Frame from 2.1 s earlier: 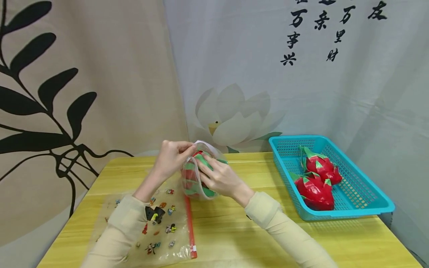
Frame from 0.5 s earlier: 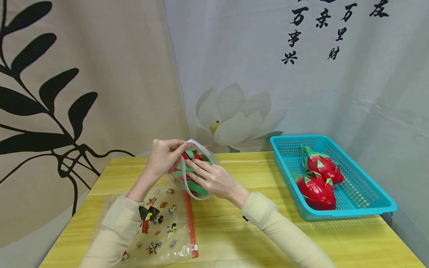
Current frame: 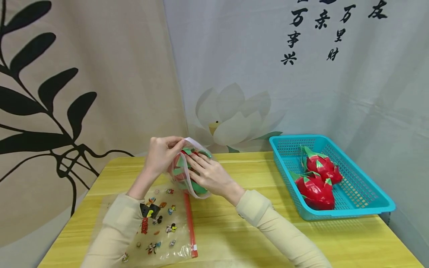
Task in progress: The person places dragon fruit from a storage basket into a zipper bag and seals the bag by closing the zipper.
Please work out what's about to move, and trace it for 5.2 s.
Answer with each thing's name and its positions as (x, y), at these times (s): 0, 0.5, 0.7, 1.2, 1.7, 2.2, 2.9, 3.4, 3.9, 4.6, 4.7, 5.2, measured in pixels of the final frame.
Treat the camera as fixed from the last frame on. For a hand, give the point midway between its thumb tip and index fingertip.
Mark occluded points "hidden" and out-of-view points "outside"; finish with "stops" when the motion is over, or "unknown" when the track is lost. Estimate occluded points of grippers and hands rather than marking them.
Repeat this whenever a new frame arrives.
clear bag with pink zipper: (190, 168) (191, 168) (190, 169) (187, 166) (184, 165) (186, 164) (189, 163) (199, 160) (208, 165) (209, 168) stops
dragon fruit: (194, 170) (195, 168) (194, 168) (190, 164) (188, 165) (191, 164) (194, 168) (207, 170) (222, 175) stops
dragon fruit: hidden hidden hidden hidden hidden (174, 164) (175, 165) (179, 167) (192, 179) (193, 180) (193, 180) (194, 177)
left hand: (182, 141) (178, 146) (174, 147) (172, 146) (166, 141) (164, 139) (166, 141) (166, 138) (177, 148) (175, 148) (173, 147) (165, 150)
right hand: (185, 170) (185, 165) (187, 164) (182, 168) (181, 165) (202, 161) (215, 164) (228, 141) (235, 135) (237, 146) (239, 144) (242, 142)

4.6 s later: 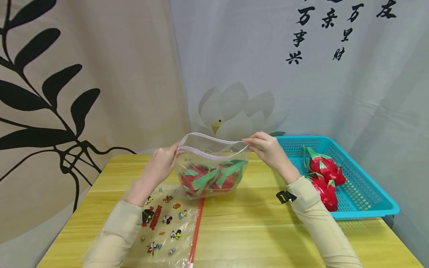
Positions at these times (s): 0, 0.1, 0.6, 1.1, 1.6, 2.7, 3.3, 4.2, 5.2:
clear bag with pink zipper: (212, 167) (211, 167) (211, 168) (212, 168) (217, 165) (212, 168) (212, 169) (212, 169) (222, 176)
dragon fruit: (195, 179) (195, 179) (196, 176) (197, 175) hidden (195, 177) (196, 177) (197, 176) (206, 183)
left hand: (178, 147) (176, 146) (168, 148) (171, 153) (168, 154) (169, 157) (168, 158) (168, 160) (205, 177)
right hand: (240, 145) (242, 144) (245, 142) (240, 142) (171, 160) (193, 153) (216, 148) (248, 145) (264, 158)

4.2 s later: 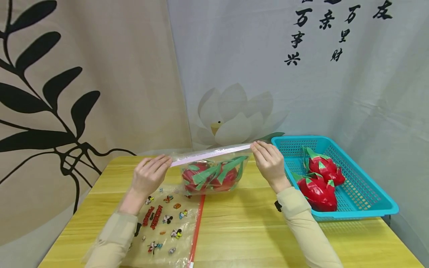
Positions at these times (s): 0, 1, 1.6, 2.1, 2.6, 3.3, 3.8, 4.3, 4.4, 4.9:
clear bag with pink zipper: (211, 170) (222, 176) (228, 181) (226, 180) (192, 166) (143, 165) (142, 167) (150, 179) (151, 181) (151, 187)
dragon fruit: (225, 176) (231, 182) (236, 182) (232, 180) (200, 166) (153, 163) (151, 161) (157, 167) stops
dragon fruit: (196, 176) (206, 184) (213, 179) (199, 169) (170, 159) (119, 169) (121, 174) (127, 180) stops
left hand: (167, 160) (204, 178) (214, 184) (212, 176) (181, 164) (132, 169) (142, 177) (157, 197) (161, 198) (195, 220)
right hand: (247, 145) (263, 158) (279, 165) stops

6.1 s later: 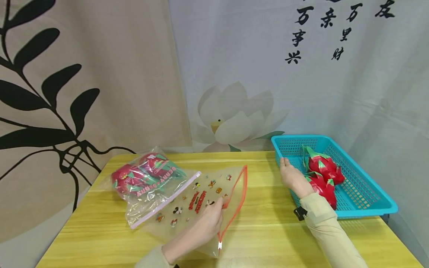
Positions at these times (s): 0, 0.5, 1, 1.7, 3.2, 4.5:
cartoon-print bag with red zipper: (198, 208) (209, 197) (211, 187) (228, 176) (228, 173) (228, 178)
left hand: (221, 206) (219, 202) (214, 192) (206, 162) (208, 156) (210, 160)
right hand: (280, 165) (261, 171) (236, 188) (242, 192) (252, 185) (303, 188)

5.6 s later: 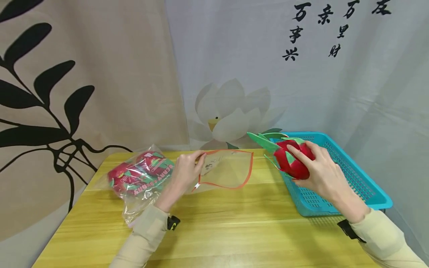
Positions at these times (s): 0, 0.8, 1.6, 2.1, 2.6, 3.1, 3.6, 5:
dragon fruit: (294, 158) (253, 174) (244, 170) (237, 171) (231, 173) (228, 173) (226, 170) (224, 172)
right hand: (287, 165) (249, 183) (237, 178) (229, 179) (225, 179) (220, 179) stops

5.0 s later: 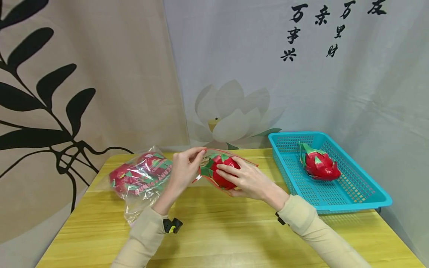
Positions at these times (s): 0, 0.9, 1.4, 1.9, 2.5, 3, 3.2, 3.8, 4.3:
cartoon-print bag with red zipper: (219, 170) (221, 172) (222, 174) (225, 191) (224, 197) (222, 201) stops
dragon fruit: (224, 171) (223, 174) (222, 178) (221, 191) (220, 194) (219, 196) (219, 198) (214, 202) (215, 200)
dragon fruit: (321, 166) (321, 166) (321, 166) (321, 166) (319, 166) (319, 165) (319, 165) (320, 161) (316, 148)
left hand: (202, 150) (205, 147) (209, 147) (215, 156) (208, 166) (206, 180) (204, 188) (195, 194) (196, 186)
right hand: (218, 181) (218, 180) (221, 183) (264, 154) (311, 159) (310, 160) (310, 160) (310, 157) (309, 146)

